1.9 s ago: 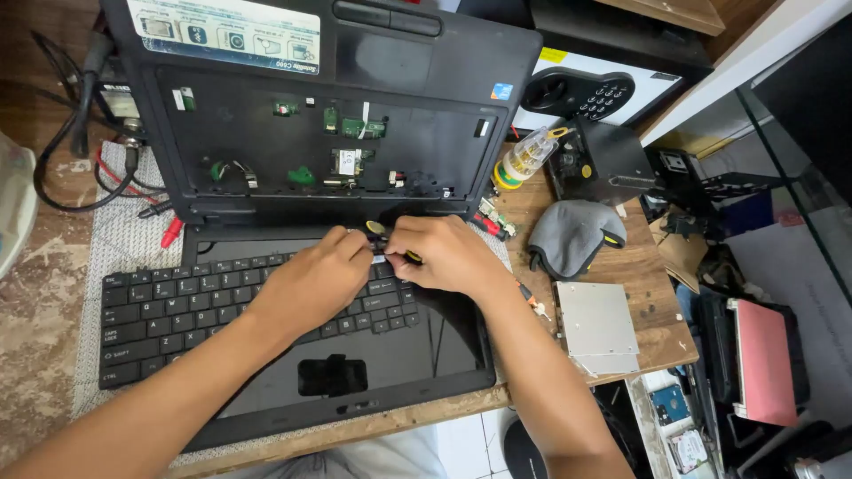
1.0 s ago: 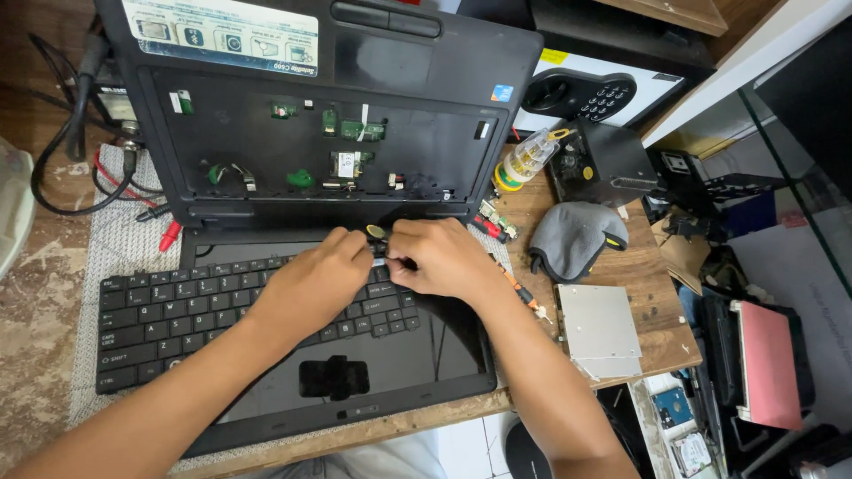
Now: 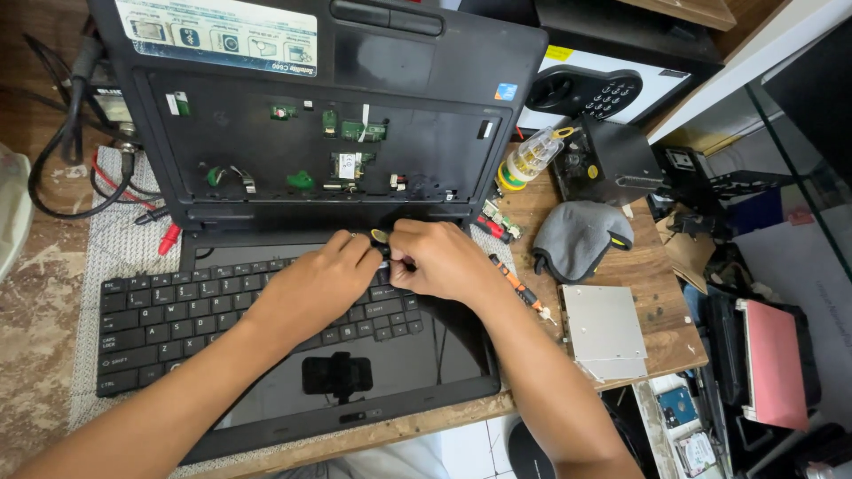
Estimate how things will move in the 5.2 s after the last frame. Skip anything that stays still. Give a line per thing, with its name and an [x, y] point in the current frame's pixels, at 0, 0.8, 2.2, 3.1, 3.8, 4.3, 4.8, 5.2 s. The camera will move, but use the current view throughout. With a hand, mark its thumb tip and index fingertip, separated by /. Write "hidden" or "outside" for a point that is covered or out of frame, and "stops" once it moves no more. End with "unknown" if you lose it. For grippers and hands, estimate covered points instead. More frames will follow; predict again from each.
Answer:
yellow and black toothbrush: [415, 267] [427, 264] [429, 271] [432, 276] [429, 287] [433, 283] [432, 288] [431, 293]
left hand: [343, 267]/[362, 262] [351, 275]/[379, 262] [350, 281]/[375, 268] [363, 271]/[368, 272] [361, 277]/[365, 272] [356, 277]/[368, 269] [356, 280]/[372, 272] [369, 268]/[375, 266]

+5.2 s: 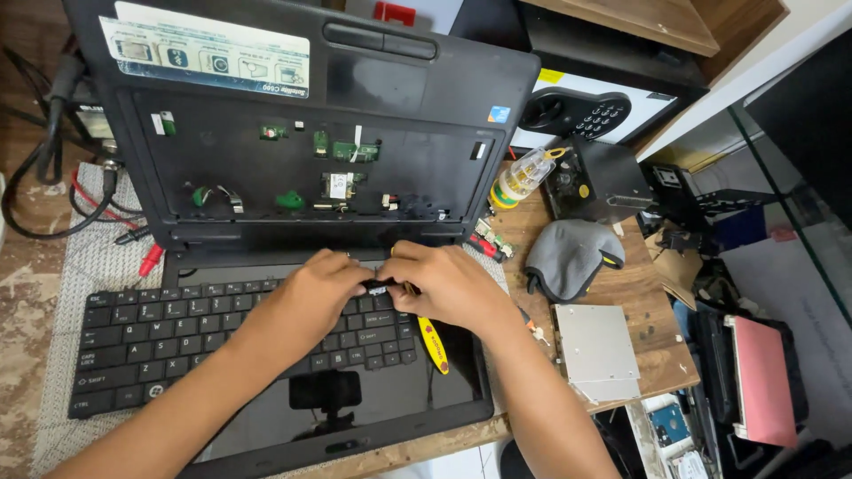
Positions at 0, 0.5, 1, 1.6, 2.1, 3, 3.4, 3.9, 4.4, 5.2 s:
left hand: [359, 289]/[366, 288] [351, 286]/[366, 264] [351, 285]/[368, 262] [354, 289]/[365, 263] [341, 291]/[355, 290] [356, 289]/[356, 291] [360, 293]/[359, 295] [362, 282]/[362, 286] stops
right hand: [395, 289]/[392, 285] [381, 295]/[370, 282] [376, 285]/[371, 287] [383, 286]/[380, 281] [396, 288]/[392, 281] [387, 285]/[398, 288] [389, 282]/[396, 282] [395, 278]/[390, 271] [398, 269]/[390, 274] [396, 275]/[387, 277]

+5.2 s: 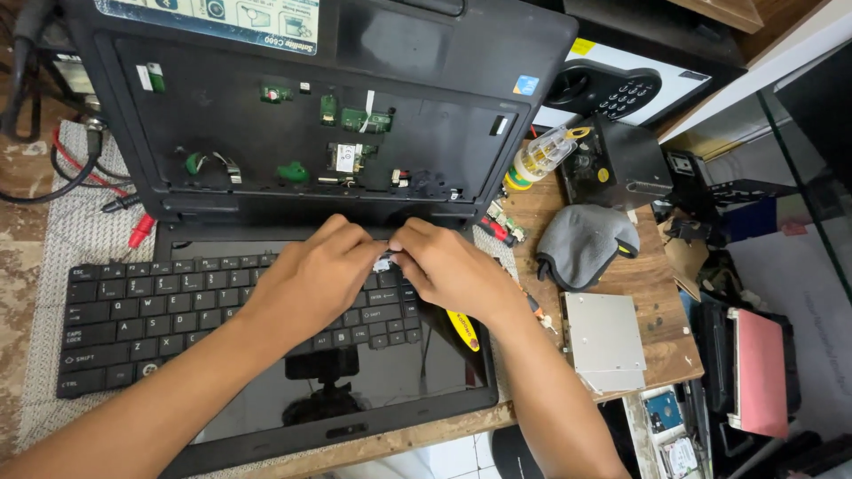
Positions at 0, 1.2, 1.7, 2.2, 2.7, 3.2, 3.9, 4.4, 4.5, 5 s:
left hand: [367, 258]/[367, 266] [368, 260]/[356, 275] [373, 260]/[365, 270] [381, 273]/[382, 252] [384, 307]/[385, 249] [371, 272]/[371, 267] [370, 261]/[360, 269] [372, 270]/[368, 271] [368, 273]/[366, 273] [368, 276]/[363, 278]
right hand: [404, 257]/[395, 258] [404, 263]/[400, 263] [414, 261]/[408, 260] [406, 260]/[398, 261] [405, 269]/[404, 268] [406, 265]/[394, 261] [405, 263]/[392, 260] [411, 262]/[401, 256] [419, 265]/[414, 261] [405, 273]/[402, 267]

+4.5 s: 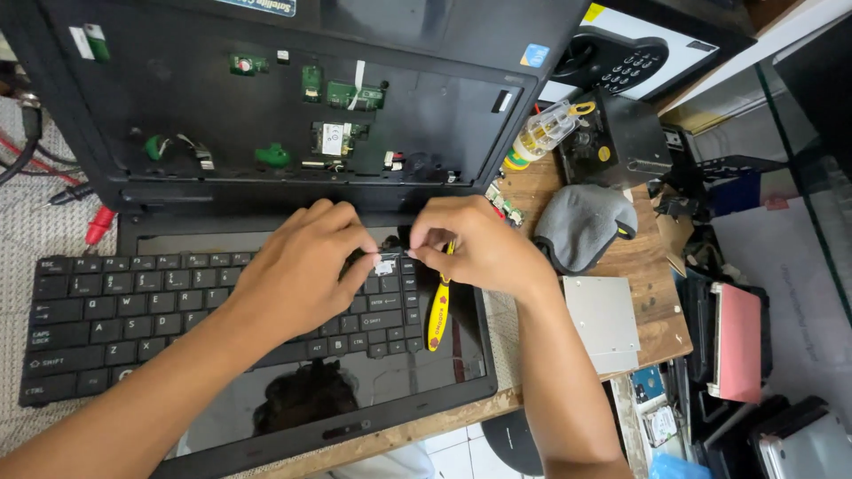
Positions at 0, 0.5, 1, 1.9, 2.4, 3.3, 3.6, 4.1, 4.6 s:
black keycap with metal bar: [391, 245] [391, 246] [389, 244] [377, 238] [365, 229] [360, 223] [353, 225] stops
left hand: [363, 263]/[360, 263] [364, 266]/[357, 268] [362, 268]/[360, 271] [369, 244]/[377, 234] [365, 230]/[376, 232] [352, 225]/[364, 224] [354, 229]/[359, 220] [348, 227]/[358, 219] [346, 227]/[353, 220]
right hand: [418, 254]/[414, 250] [402, 262]/[399, 255] [403, 253]/[408, 249] [386, 235]/[392, 239] [376, 229]/[375, 228] [373, 229]/[369, 218] [367, 232]/[362, 218] [370, 235]/[362, 219] [378, 224]/[371, 213]

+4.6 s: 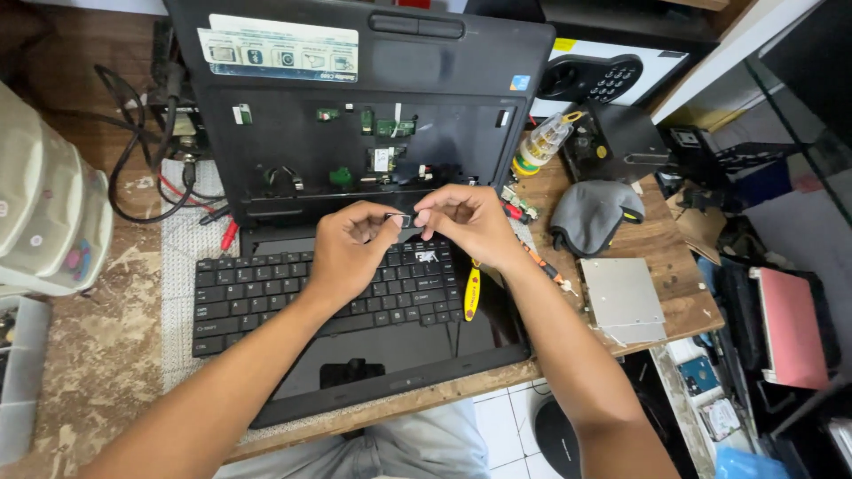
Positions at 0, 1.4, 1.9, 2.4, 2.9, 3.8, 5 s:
black keycap with metal bar: [399, 218] [398, 226] [398, 225] [394, 248] hidden hidden hidden
small white plastic key hinge: [426, 255] [428, 256] [428, 256] [433, 249] [432, 247] [408, 261] [415, 260]
left hand: [398, 221]/[403, 216] [397, 227]/[405, 224] [395, 226]/[404, 225] [392, 253]/[390, 258] [401, 267]/[398, 253] [400, 268]/[402, 259] [400, 268]/[400, 268]
right hand: [421, 216]/[416, 208] [434, 254]/[430, 255] [434, 253]/[431, 254] [439, 242]/[433, 245] [437, 243]/[432, 238] [415, 259]/[406, 243] [435, 255]/[428, 252]

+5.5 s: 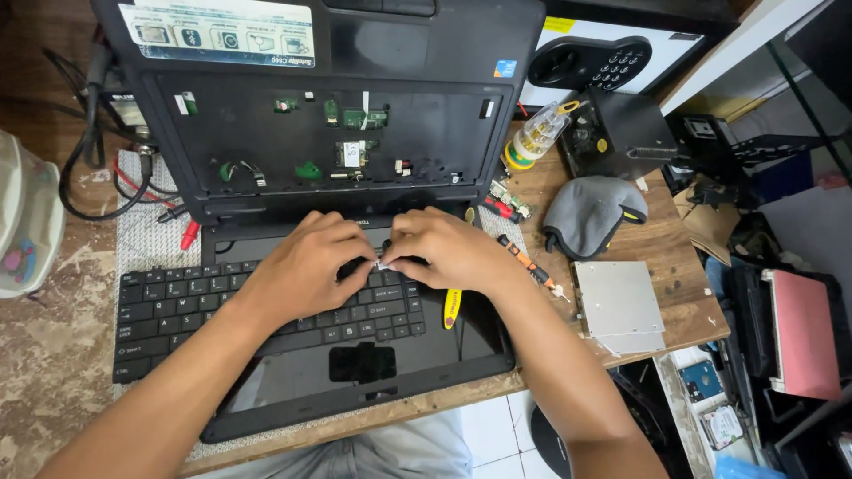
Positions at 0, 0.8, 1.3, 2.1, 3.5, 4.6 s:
black laptop keyboard: [272, 313] [270, 312] [263, 311] [260, 314] [255, 313] [251, 310]
small white plastic key hinge: [382, 265] [381, 257] [374, 248] [375, 248] [371, 249] [381, 253]
left hand: [367, 268]/[371, 266] [373, 263]/[374, 263] [364, 254]/[365, 258] [365, 256]/[365, 260] [363, 255]/[358, 260] [373, 262]/[377, 247]
right hand: [395, 269]/[391, 270] [388, 250]/[380, 254] [396, 264]/[389, 268] [393, 269]/[396, 266] [389, 258]/[384, 256] [384, 259]/[384, 244]

